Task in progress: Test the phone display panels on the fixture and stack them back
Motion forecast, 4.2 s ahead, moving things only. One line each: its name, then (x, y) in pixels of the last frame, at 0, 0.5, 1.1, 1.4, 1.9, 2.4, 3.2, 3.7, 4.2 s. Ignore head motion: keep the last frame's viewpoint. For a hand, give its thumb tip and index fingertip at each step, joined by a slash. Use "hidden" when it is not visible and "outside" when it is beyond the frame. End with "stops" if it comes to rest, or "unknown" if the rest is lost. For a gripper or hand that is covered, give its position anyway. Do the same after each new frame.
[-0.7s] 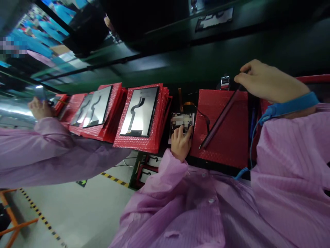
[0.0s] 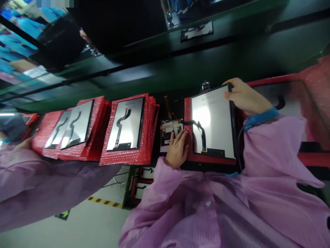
display panel with silver back: (213, 123) (207, 125) (207, 125) (207, 125) (207, 125) (207, 127) (183, 123) (122, 126) (122, 126)
red bubble-wrap sleeve: (210, 130) (210, 130) (210, 130) (210, 130) (210, 130) (208, 131) (184, 127) (122, 131) (122, 131)
display panel with silver back: (281, 107) (281, 107) (281, 107) (281, 107) (281, 107) (281, 107) (281, 107) (281, 107) (290, 119)
red bubble-wrap sleeve: (286, 116) (286, 116) (286, 116) (286, 116) (286, 116) (286, 116) (286, 116) (286, 116) (281, 124)
black S-shaped flex cable: (280, 105) (280, 105) (280, 105) (280, 105) (280, 105) (280, 105) (280, 105) (280, 105) (277, 114)
orange test ribbon cable: (181, 121) (181, 121) (184, 118) (184, 117) (170, 105) stops
left hand: (186, 144)/(188, 132) (188, 141)/(190, 135) (184, 116)/(184, 120) (184, 116)/(185, 121) (168, 113)/(158, 101) (204, 152)/(197, 131) (163, 138)/(157, 129) (113, 136)/(106, 135) (183, 142)/(188, 136)
right hand: (223, 94)/(222, 85) (194, 112)/(197, 115) (188, 121)/(190, 123) (187, 121)/(190, 124) (205, 99)/(203, 105) (218, 98)/(214, 100) (220, 86)/(215, 92) (205, 109)/(202, 108) (255, 151)/(254, 141)

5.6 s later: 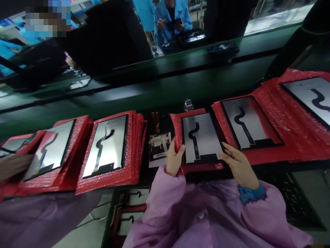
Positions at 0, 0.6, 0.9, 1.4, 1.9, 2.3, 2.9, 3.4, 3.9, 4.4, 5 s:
display panel with silver back: (202, 138) (195, 137) (195, 136) stops
black S-shaped flex cable: (191, 135) (186, 135) (185, 135) (185, 135) (185, 135) (183, 134) (186, 139) stops
orange test ribbon cable: (157, 121) (157, 121) (157, 121) (157, 121) (156, 121) (157, 120) (167, 129) (175, 134) stops
left hand: (185, 145)/(179, 141) (186, 154)/(184, 145) (190, 160)/(189, 152) (161, 125)/(158, 121) (158, 122)/(154, 115) (155, 115)/(160, 117) (170, 126)/(172, 129) (174, 132)/(175, 136) (175, 133)/(176, 137) (177, 134)/(175, 137) (175, 131)/(174, 132)
right hand: (219, 152)/(217, 141) (209, 148)/(212, 139) (206, 150)/(209, 138) (185, 137)/(185, 119) (187, 139)/(184, 124) (181, 131)/(185, 114) (178, 137)/(183, 140) (179, 134)/(182, 137) stops

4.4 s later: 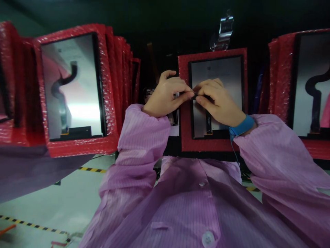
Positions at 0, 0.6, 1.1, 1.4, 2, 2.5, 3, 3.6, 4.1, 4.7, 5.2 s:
display panel with silver back: (217, 98) (217, 98) (217, 98) (217, 98) (217, 102) (229, 96) (177, 95) stops
black S-shaped flex cable: (208, 109) (208, 109) (207, 108) (207, 108) (207, 110) (218, 121) hidden hidden hidden hidden hidden
orange test ribbon cable: (190, 95) (190, 95) (172, 91) stops
left hand: (194, 94)/(188, 99) (193, 88)/(189, 89) (172, 119)/(175, 111) (171, 119)/(175, 109) (192, 136)/(196, 123) (187, 128)/(193, 119) (157, 97)/(165, 71) (154, 95)/(163, 70) (162, 94)/(163, 75) (160, 95)/(165, 75) (158, 98)/(162, 78)
right hand: (196, 97)/(199, 103) (194, 97)/(196, 103) (211, 84)/(201, 84) (217, 80)/(207, 80) (233, 128)/(243, 111) (231, 156)/(250, 113) (178, 157)/(177, 112) (202, 132)/(203, 87) (235, 66)/(200, 56) (208, 94)/(194, 85) (202, 176)/(178, 144)

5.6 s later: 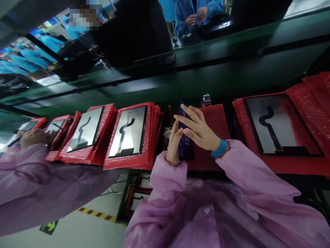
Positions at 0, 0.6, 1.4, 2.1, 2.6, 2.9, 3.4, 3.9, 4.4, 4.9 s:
display panel with silver back: (186, 131) (194, 130) (210, 134) stops
black S-shaped flex cable: hidden (189, 138) (200, 137) (202, 137) (201, 136) (201, 136) (201, 136) (200, 135) (198, 133) (202, 133)
orange test ribbon cable: (178, 126) (178, 126) (178, 126) (188, 130) (189, 130) (189, 130) (190, 131) (191, 130) (173, 115) (173, 115)
left hand: (182, 127)/(183, 118) (182, 147)/(183, 139) (183, 149)/(185, 143) (187, 129)/(185, 134) (188, 130)/(188, 134) (188, 129)/(188, 134) (188, 130)/(188, 135) (188, 130)/(188, 134) (166, 120)/(161, 110) (203, 146)/(205, 143)
right hand: (184, 130)/(175, 119) (197, 131)/(184, 117) (225, 138)/(227, 127) (193, 133)/(192, 135) (191, 133)/(192, 135) (190, 133)/(192, 135) (190, 133)/(193, 136) (189, 133)/(191, 135) (216, 121)/(215, 119) (207, 156)/(207, 157)

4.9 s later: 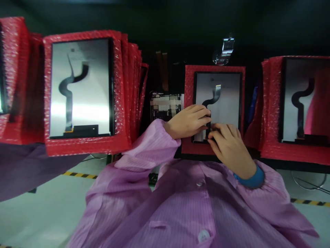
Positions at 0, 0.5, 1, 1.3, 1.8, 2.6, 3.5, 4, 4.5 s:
black S-shaped flex cable: (206, 105) (206, 105) (205, 106) (204, 106) (201, 105) (239, 89) (204, 110) (202, 109) (202, 105)
left hand: (206, 125)/(210, 121) (206, 124)/(210, 120) (204, 124)/(206, 121) (205, 123)/(205, 123) (200, 146)/(208, 138) (200, 147)/(208, 141) (199, 147)/(207, 141) (199, 147)/(208, 141) (199, 147)/(207, 139)
right hand: (210, 138)/(209, 138) (210, 138)/(210, 140) (209, 138)/(209, 137) (209, 138)/(208, 140) (203, 122)/(217, 101) (232, 112)/(234, 104) (205, 125)/(208, 122) (204, 126)/(209, 125) (205, 125)/(207, 119)

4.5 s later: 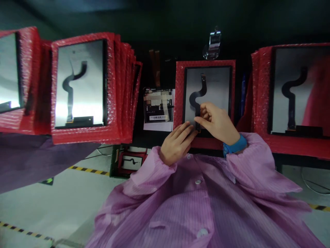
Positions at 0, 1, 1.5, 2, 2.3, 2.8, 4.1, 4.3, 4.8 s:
black S-shaped flex cable: (193, 99) (196, 103) (200, 102) (198, 103) (197, 106) stops
orange test ribbon cable: (157, 68) (157, 68) (165, 63) (174, 57) (173, 57) (170, 62) stops
orange test ribbon cable: (153, 67) (153, 67) (153, 63) (158, 49) (171, 71) (183, 92) stops
left hand: (190, 140)/(198, 132) (184, 112)/(189, 109) (160, 81)/(155, 66) (159, 53)/(160, 46) (174, 67)/(176, 78) (181, 92)/(182, 96) (182, 94)/(183, 99) (182, 94)/(183, 99) (185, 96)/(184, 99)
right hand: (195, 118)/(197, 112) (199, 90)/(201, 73) (195, 97)/(197, 71) (193, 90)/(191, 101) (192, 99)/(196, 104) (190, 96)/(194, 101) stops

